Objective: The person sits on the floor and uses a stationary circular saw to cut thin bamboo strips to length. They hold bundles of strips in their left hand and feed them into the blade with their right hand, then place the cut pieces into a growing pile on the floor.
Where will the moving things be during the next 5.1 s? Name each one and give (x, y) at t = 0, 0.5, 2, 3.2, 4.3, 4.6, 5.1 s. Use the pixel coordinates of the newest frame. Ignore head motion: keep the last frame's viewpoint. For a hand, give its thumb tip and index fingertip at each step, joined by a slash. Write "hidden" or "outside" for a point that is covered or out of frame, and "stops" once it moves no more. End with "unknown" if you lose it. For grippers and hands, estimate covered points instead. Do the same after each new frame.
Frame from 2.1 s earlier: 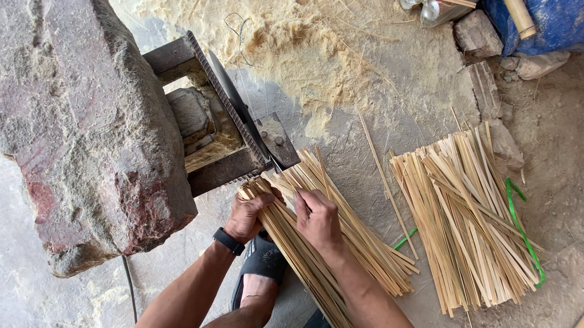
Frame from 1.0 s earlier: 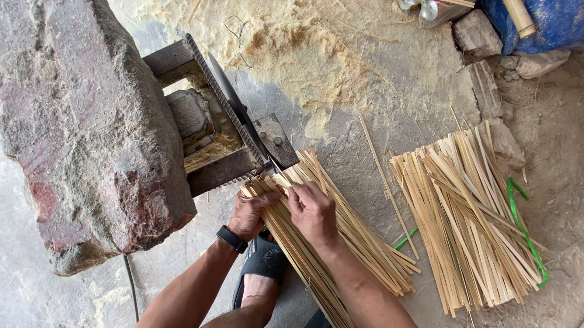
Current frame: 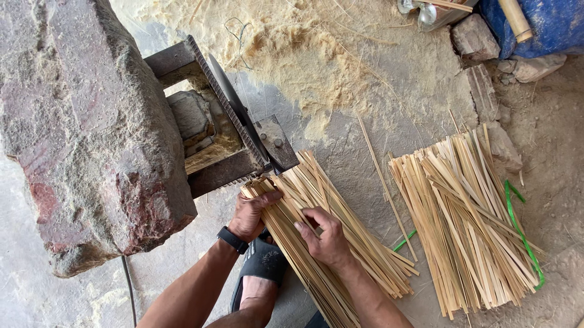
single thin bamboo strip: (306, 221) (301, 196) (309, 205) (307, 203) (305, 201) (284, 180) (307, 222)
right hand: (302, 219)/(302, 217) (301, 197)/(300, 195) (308, 207)/(307, 203) (305, 201)/(306, 202) (305, 201)/(303, 198) (286, 181)/(285, 183) (305, 217)/(304, 213)

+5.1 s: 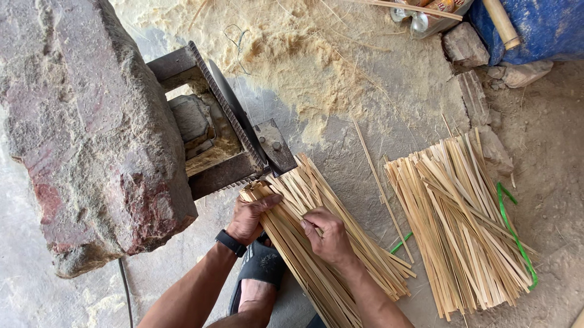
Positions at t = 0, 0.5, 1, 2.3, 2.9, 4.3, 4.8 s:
single thin bamboo strip: (306, 223) (283, 183) (302, 220) (289, 188) (300, 216) (308, 209) (285, 182)
right hand: (304, 219)/(303, 214) (284, 186)/(283, 185) (301, 220)/(301, 215) (293, 195)/(291, 187) (301, 221)/(301, 210) (305, 213)/(310, 205) (286, 189)/(285, 186)

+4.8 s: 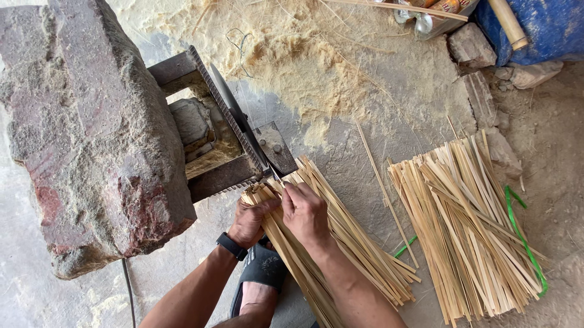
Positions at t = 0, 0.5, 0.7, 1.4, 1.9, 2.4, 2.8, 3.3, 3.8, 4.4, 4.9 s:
single thin bamboo strip: (285, 186) (306, 222) (298, 201) (298, 224) (288, 192) (307, 210) (300, 223) (287, 191) (317, 218) (297, 202) (297, 200)
right hand: (286, 192)/(285, 190) (304, 222)/(305, 213) (300, 205)/(299, 198) (296, 225)/(296, 222) (291, 196)/(287, 195) (303, 210)/(305, 204) (302, 228)/(301, 222) (288, 192)/(290, 195) (314, 213)/(316, 208) (299, 207)/(298, 201) (296, 199)/(297, 197)

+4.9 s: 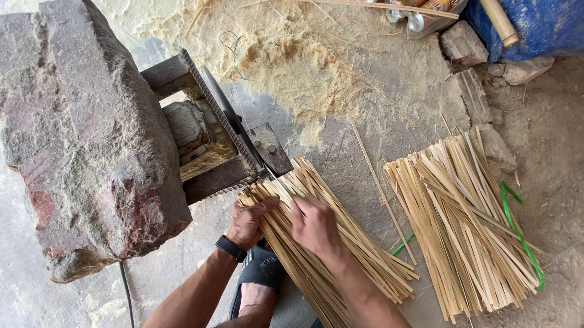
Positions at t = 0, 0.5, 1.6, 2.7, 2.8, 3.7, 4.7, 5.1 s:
bundle of bamboo strips: (296, 255) (295, 252) (307, 262) (304, 260) (304, 260) (304, 259) (295, 256) (290, 254)
single thin bamboo strip: (292, 200) (289, 196) hidden hidden hidden hidden (299, 212) (278, 186)
left hand: (273, 203)/(275, 197) (273, 199)/(273, 193) (292, 229)/(292, 209) (296, 220)/(289, 210) (292, 220)/(288, 207) (294, 213)/(291, 208) (273, 204)/(276, 196) (271, 204)/(273, 195)
right hand: (291, 199)/(292, 197) (290, 199)/(290, 196) (319, 228)/(314, 225) (306, 213)/(322, 220) (311, 210)/(327, 218) (301, 213)/(322, 218) (299, 211)/(299, 210) (278, 185)/(281, 190)

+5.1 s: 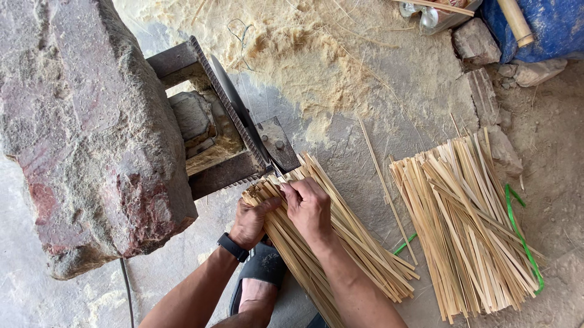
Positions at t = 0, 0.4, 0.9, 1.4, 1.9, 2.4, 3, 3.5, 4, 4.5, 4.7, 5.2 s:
single thin bamboo strip: (286, 184) (304, 206) (289, 189) (307, 218) (285, 183) (307, 210) (284, 182) (303, 216) (304, 211) (284, 180) (290, 188) (295, 191)
right hand: (286, 183)/(289, 188) (304, 208)/(309, 201) (291, 190)/(289, 188) (307, 221)/(312, 210) (285, 187)/(285, 183) (302, 220)/(300, 218) (284, 183)/(284, 186) (304, 219)/(302, 215) (306, 215)/(305, 209) (284, 182)/(283, 187) (292, 190)/(292, 193) (299, 197)/(298, 191)

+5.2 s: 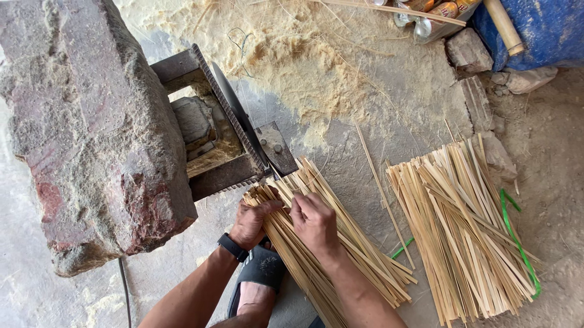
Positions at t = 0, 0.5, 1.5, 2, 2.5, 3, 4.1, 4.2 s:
single thin bamboo strip: (294, 194) (308, 211) (304, 218) (293, 202) (286, 188) (299, 213) stops
left hand: (274, 207)/(282, 198) (279, 201)/(278, 198) (268, 208)/(273, 206) (266, 201)/(273, 187) (273, 199)/(274, 195) (276, 197)/(278, 196) stops
right hand: (297, 199)/(296, 194) (307, 216)/(308, 206) (306, 221)/(300, 221) (293, 207)/(295, 204) (288, 190)/(286, 190) (300, 220)/(303, 209) (298, 221)/(301, 205) (299, 217)/(299, 205)

